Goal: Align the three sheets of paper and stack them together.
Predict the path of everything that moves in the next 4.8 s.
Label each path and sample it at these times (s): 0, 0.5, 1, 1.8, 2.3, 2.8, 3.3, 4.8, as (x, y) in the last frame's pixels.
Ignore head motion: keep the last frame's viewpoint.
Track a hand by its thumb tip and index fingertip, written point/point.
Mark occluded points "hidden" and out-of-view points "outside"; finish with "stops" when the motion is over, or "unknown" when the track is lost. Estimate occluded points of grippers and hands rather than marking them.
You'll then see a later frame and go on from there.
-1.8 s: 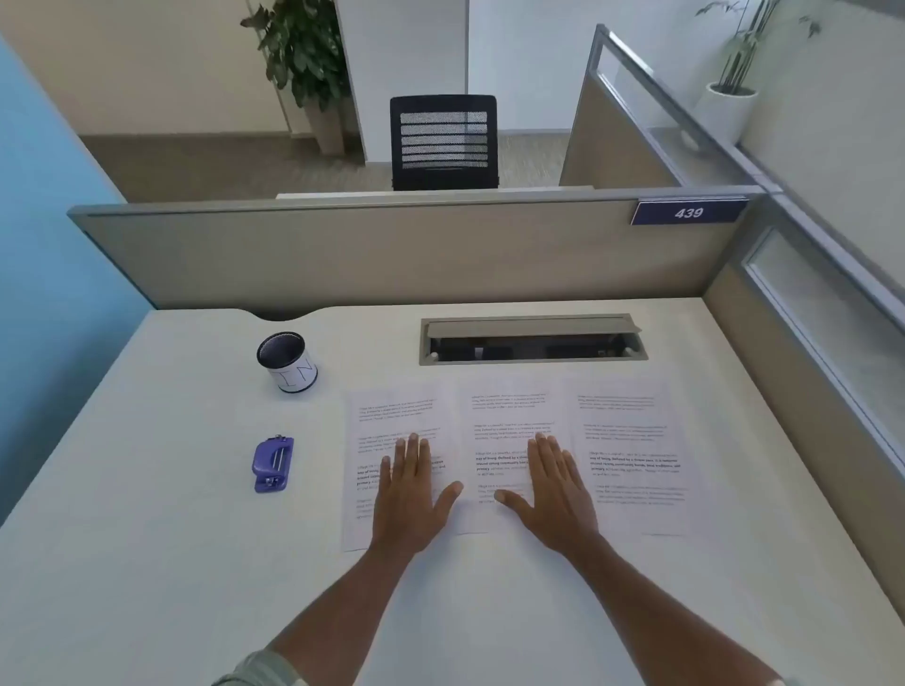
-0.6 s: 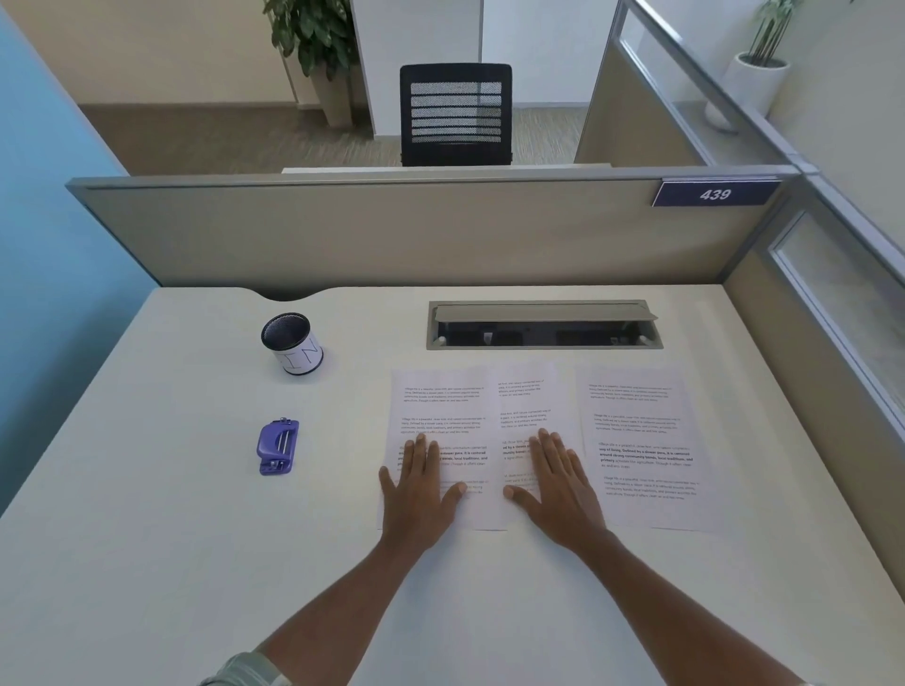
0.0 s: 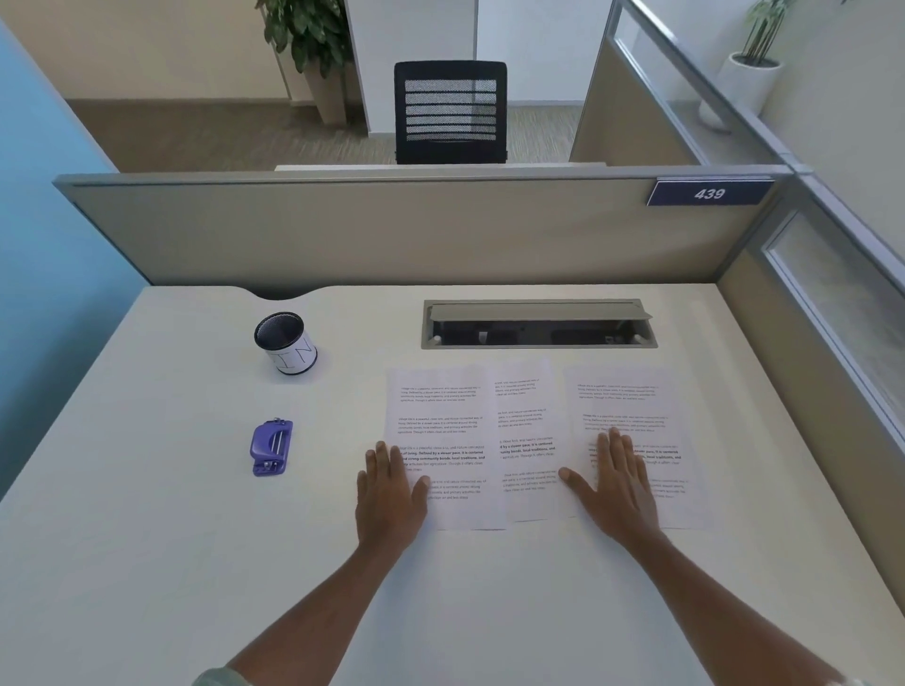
printed sheet of paper: (443, 446) (467, 443) (474, 445) (473, 446) (473, 447) (473, 448) (485, 449) (513, 455)
printed sheet of paper: (632, 444) (598, 442) (586, 444) (594, 456) (579, 455) (573, 451) (544, 451) hidden
left hand: (421, 478)/(391, 450) (448, 480)/(419, 449) (455, 488)/(429, 452) (456, 492)/(429, 451) (453, 491)/(429, 452) (432, 484)/(406, 446) (448, 487)/(423, 447) (483, 509)/(471, 460)
right hand: (566, 470)/(609, 435) (537, 476)/(577, 435) (545, 471)/(576, 437) (556, 477)/(594, 450) (556, 470)/(596, 446) (569, 473)/(612, 446) (539, 472)/(574, 441) (540, 487)/(582, 446)

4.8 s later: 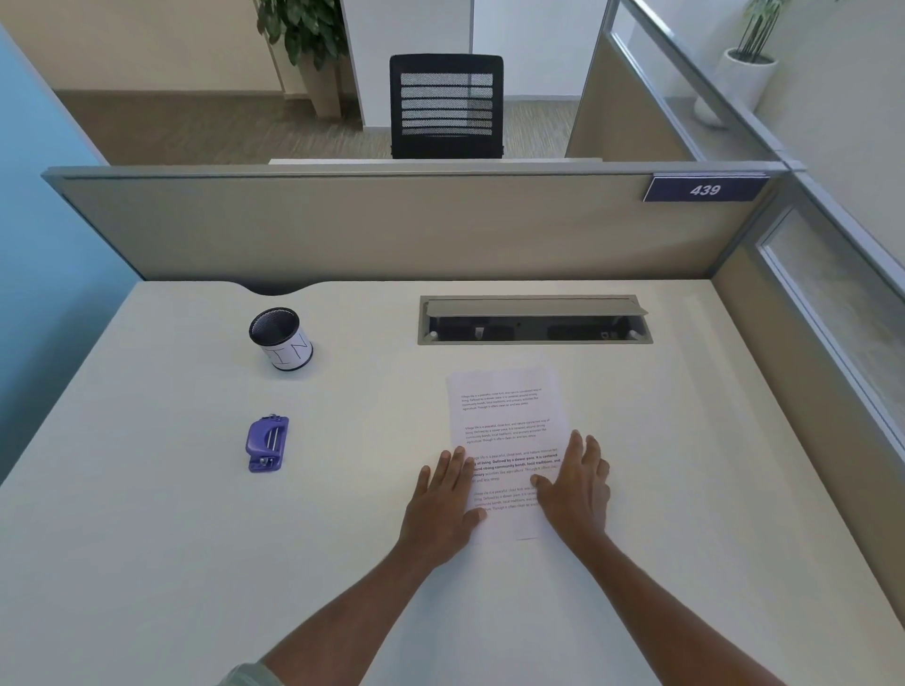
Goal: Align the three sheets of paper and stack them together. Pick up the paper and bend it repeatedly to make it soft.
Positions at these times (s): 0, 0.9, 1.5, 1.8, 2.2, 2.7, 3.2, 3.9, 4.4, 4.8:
printed sheet of paper: (509, 450) (515, 450) (497, 428) (489, 412) (494, 399) (500, 406) (501, 404) (499, 408) (460, 359) (462, 363)
left hand: (480, 504)/(467, 455) (480, 505)/(467, 453) (444, 434)/(445, 424) (447, 411)/(448, 397) (457, 399)/(459, 393) (475, 392)/(467, 378) (478, 390)/(468, 370) (476, 398)/(463, 378) (437, 371)/(428, 354) (436, 381)/(421, 359)
right hand: (536, 482)/(577, 441) (566, 458)/(574, 448) (556, 439)/(556, 420) (552, 432)/(550, 413) (551, 421)/(543, 394) (539, 405)/(540, 380) (536, 402)/(539, 378) (531, 410)/(532, 385) (533, 428)/(529, 409) (520, 407)/(527, 381)

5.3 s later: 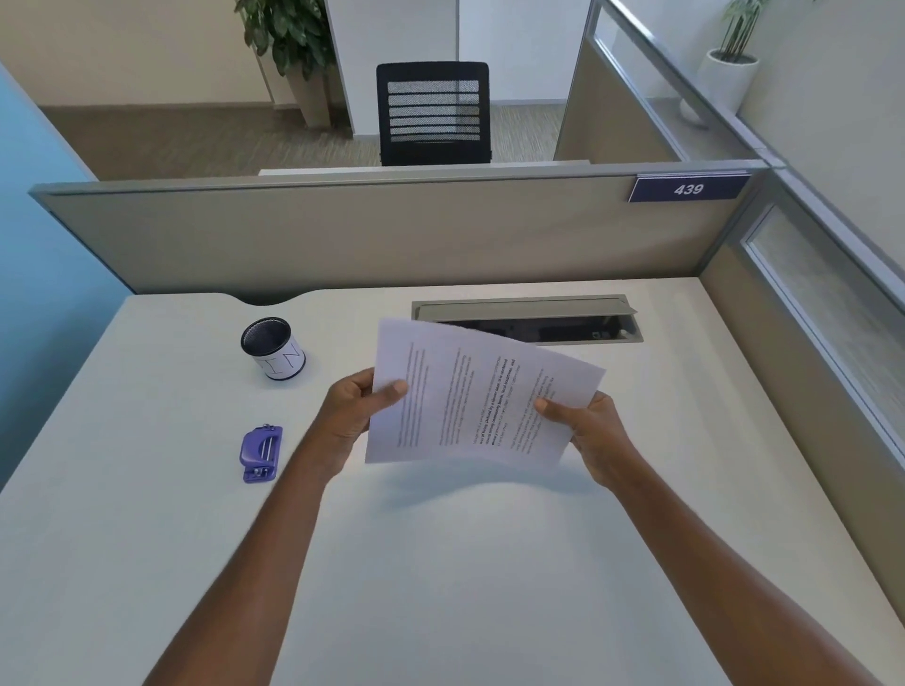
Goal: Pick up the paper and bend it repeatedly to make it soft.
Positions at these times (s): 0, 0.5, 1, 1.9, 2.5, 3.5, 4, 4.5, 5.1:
printed sheet of paper: (479, 397) (481, 412) (482, 422) (467, 409) (479, 380) (478, 407) (477, 413) (472, 412) (435, 368)
left hand: (406, 387)/(407, 380) (432, 415)/(422, 401) (430, 431)/(422, 417) (414, 422)/(406, 406) (440, 423)/(425, 399) (459, 408)/(447, 389) (459, 419)/(448, 398) (454, 415)/(444, 398) (428, 390)/(413, 370)
right hand: (537, 409)/(539, 388) (536, 418)/(536, 400) (531, 435)/(533, 413) (538, 440)/(536, 424) (509, 411)/(525, 375) (501, 410)/(502, 388) (498, 424)/(498, 399) (494, 427)/(493, 403) (492, 412)/(497, 387)

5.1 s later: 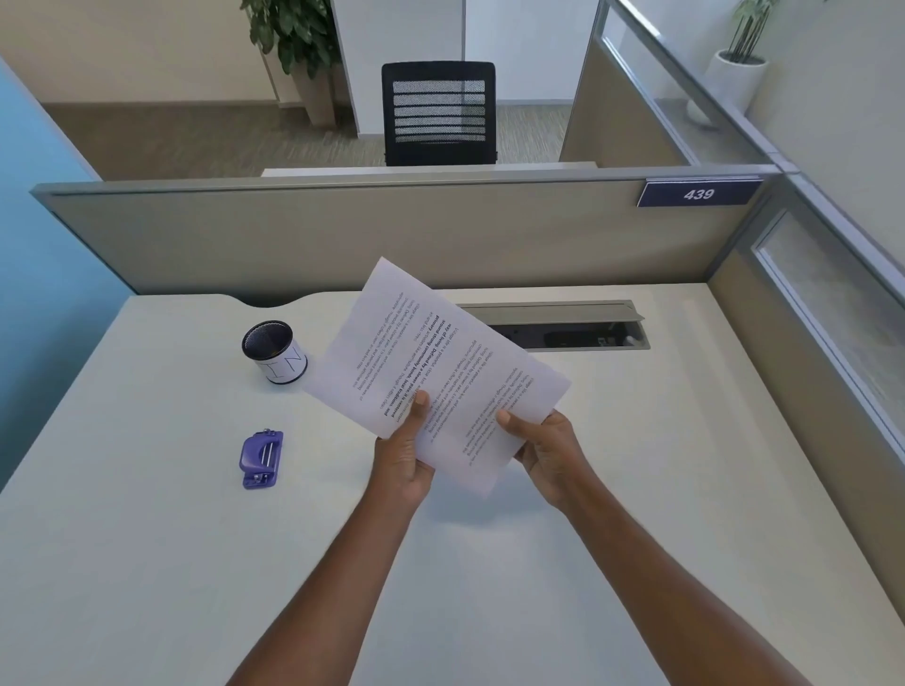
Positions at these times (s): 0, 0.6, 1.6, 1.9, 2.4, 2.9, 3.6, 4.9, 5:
printed sheet of paper: (438, 376) (483, 394) (489, 432) (489, 435) (490, 438) (491, 420) (491, 427) (491, 419) (485, 428)
left hand: (431, 399)/(416, 377) (390, 386)/(383, 377) (441, 441)/(432, 424) (437, 442)/(431, 425) (439, 446)/(432, 429) (450, 447)/(443, 436) (439, 439)/(428, 429) (447, 433)/(446, 417) (456, 432)/(454, 418)
right hand: (497, 422)/(501, 397) (535, 417)/(540, 394) (538, 447)/(541, 422) (540, 452)/(543, 426) (539, 459)/(543, 433) (536, 459)/(535, 447) (545, 456)/(548, 440) (524, 450)/(519, 432) (521, 455)/(515, 436)

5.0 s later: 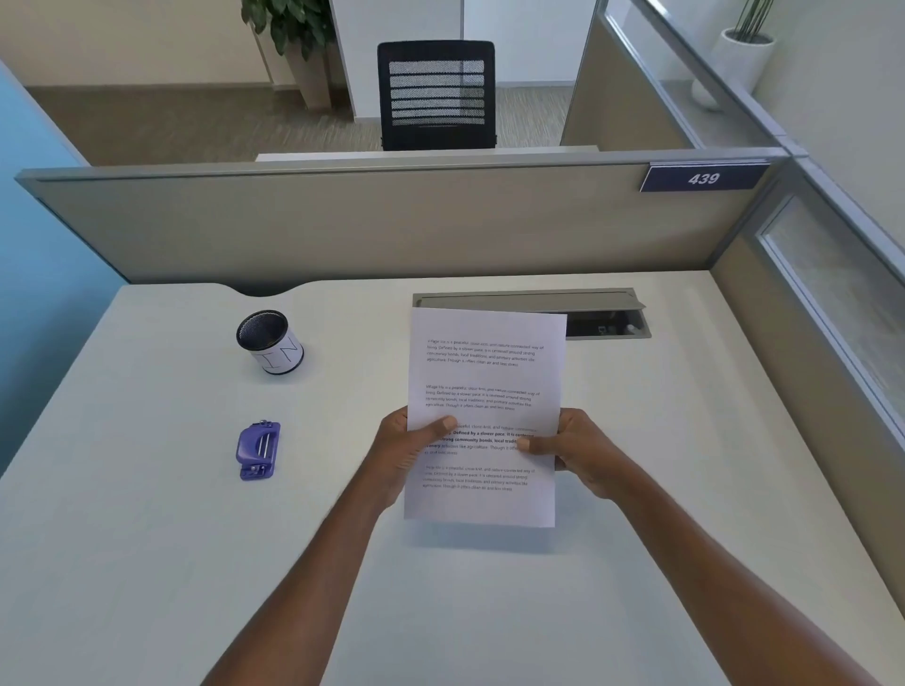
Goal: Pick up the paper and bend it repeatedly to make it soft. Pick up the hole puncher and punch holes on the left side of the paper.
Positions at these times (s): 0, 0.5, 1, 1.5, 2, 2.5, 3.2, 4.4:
printed sheet of paper: (484, 419) (470, 426) (475, 438) (478, 445) (472, 442) (490, 443) (527, 462) (508, 466)
purple hole puncher: (257, 450) (257, 450) (257, 450) (257, 450) (271, 449) (361, 441) (440, 452) (441, 453)
left hand: (454, 424)/(452, 409) (439, 431)/(434, 420) (328, 433)/(325, 424) (244, 436)/(237, 425) (264, 443)/(262, 432) (360, 436)/(358, 425) (437, 448)/(436, 436) (447, 447)/(436, 442)
right hand: (520, 446)/(514, 426) (520, 432)/(519, 426) (518, 441)/(517, 436) (519, 445)/(519, 438) (513, 444)/(513, 436) (536, 445)/(534, 436) (571, 466)/(569, 458) (551, 463)/(551, 460)

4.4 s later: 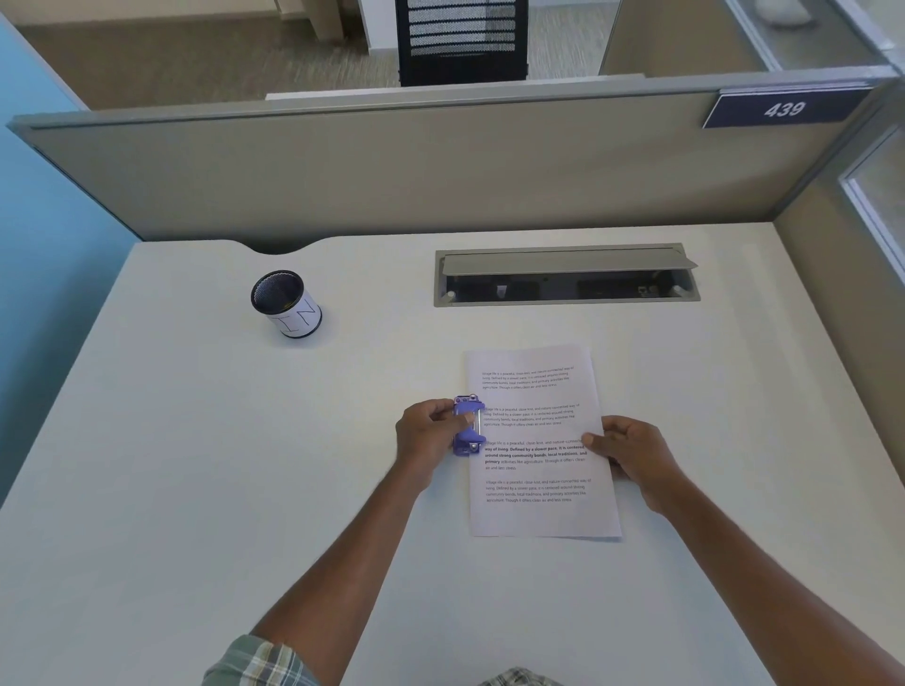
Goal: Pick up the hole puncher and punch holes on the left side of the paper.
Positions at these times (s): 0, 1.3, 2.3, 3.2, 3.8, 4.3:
left hand: (473, 419)/(462, 412) (468, 419)/(407, 381) (475, 419)/(407, 373) (480, 519)/(403, 445) (478, 520)/(415, 438) (477, 518)/(414, 438)
right hand: (584, 438)/(584, 433) (623, 427)/(621, 431) (616, 432)/(620, 432) (602, 503)/(622, 488) (563, 494)/(600, 477) (583, 450)/(592, 457)

